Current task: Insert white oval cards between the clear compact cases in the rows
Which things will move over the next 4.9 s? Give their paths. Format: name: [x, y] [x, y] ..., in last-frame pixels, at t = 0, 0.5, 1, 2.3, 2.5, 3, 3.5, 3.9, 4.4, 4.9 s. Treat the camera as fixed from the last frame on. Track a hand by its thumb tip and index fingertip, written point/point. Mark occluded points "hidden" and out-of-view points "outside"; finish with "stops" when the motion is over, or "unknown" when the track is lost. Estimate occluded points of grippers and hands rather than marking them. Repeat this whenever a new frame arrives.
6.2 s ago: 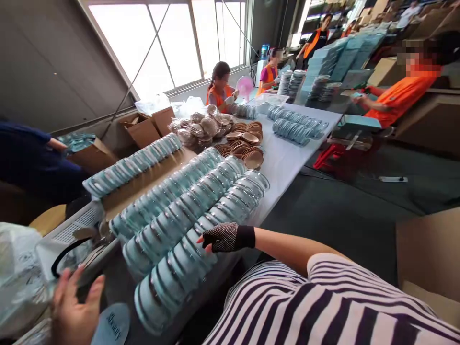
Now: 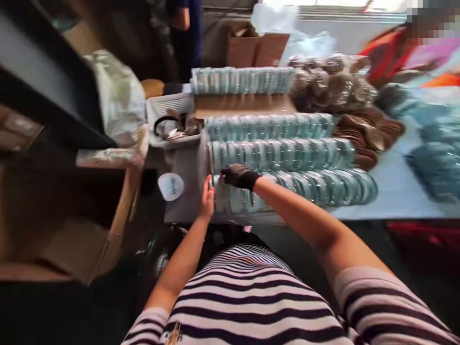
left hand: [210, 186]/[208, 177] [211, 187]/[209, 175] [210, 185]/[209, 175] [222, 189]/[217, 175] [231, 193]/[228, 182] [230, 192]/[228, 181] [243, 197]/[244, 183] [246, 199]/[246, 183] stops
right hand: [222, 178]/[222, 177] [214, 176]/[215, 175] [220, 203]/[224, 203] [232, 197]/[234, 197] [233, 176]/[234, 175] [236, 207]/[233, 203] [252, 186]/[250, 181] [245, 180]/[239, 173] [249, 179]/[240, 174] [253, 204]/[251, 201]

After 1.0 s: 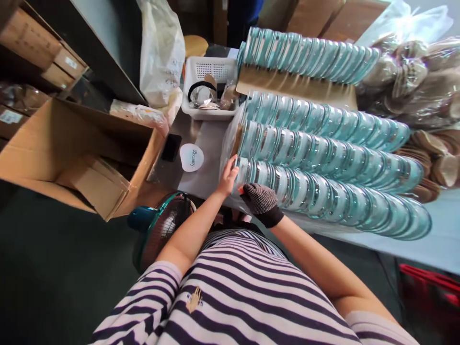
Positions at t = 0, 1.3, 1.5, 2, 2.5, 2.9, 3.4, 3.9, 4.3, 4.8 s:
left hand: [237, 166]/[237, 156] [250, 175]/[247, 159] [257, 181]/[256, 169] [257, 180]/[256, 168] [269, 189]/[275, 175] [271, 192]/[276, 176] [272, 193]/[275, 176] [272, 192]/[274, 176] [278, 196]/[284, 178] [288, 201]/[295, 182]
right hand: [242, 188]/[245, 189] [257, 186]/[257, 187] [263, 165]/[263, 164] [257, 196]/[254, 192] [282, 181]/[280, 175] [275, 172]/[269, 163] [280, 173]/[270, 165] [276, 199]/[273, 196] [288, 199]/[284, 194] [297, 173]/[293, 166]

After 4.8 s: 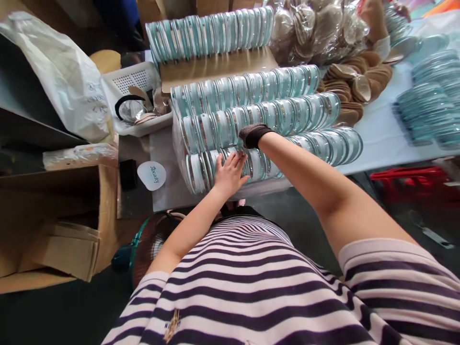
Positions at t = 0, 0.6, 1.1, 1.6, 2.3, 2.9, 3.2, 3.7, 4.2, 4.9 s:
left hand: [248, 175]/[246, 155] [247, 176]/[247, 157] [268, 166]/[260, 151] [262, 172]/[260, 148] [285, 174]/[283, 151] [282, 173]/[278, 152] [282, 173]/[281, 152] [295, 171]/[296, 147] [295, 169]/[295, 148] [310, 169]/[312, 146]
right hand: [246, 147]/[242, 142] [257, 191]/[253, 189] [261, 144]/[253, 143] [265, 151]/[257, 150] [281, 147]/[275, 142] [278, 147]/[274, 145] [289, 170]/[282, 168] [304, 144]/[299, 139] [302, 146]/[295, 146] [322, 146]/[314, 141]

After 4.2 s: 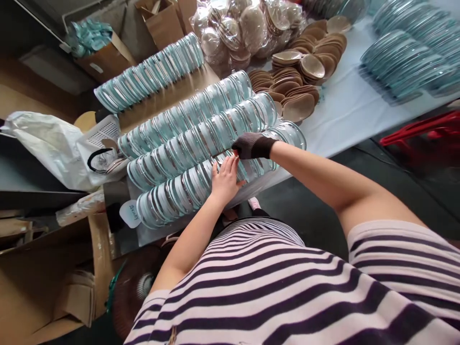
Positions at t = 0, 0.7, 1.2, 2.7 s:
left hand: [242, 178]/[237, 158] [254, 176]/[249, 153] [258, 173]/[254, 152] [271, 163]/[263, 143]
right hand: [241, 156]/[237, 156] [259, 150]/[255, 145] [252, 144]/[250, 144] [264, 136]/[261, 137]

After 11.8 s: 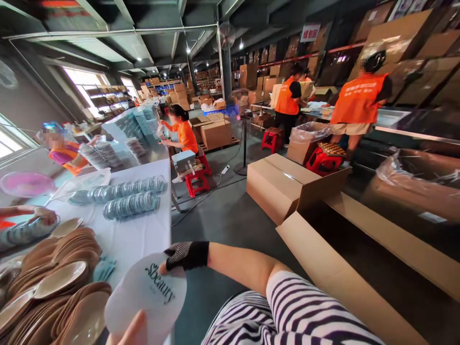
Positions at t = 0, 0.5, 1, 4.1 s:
stack of white oval cards: [147, 297] [121, 314] [92, 334] outside

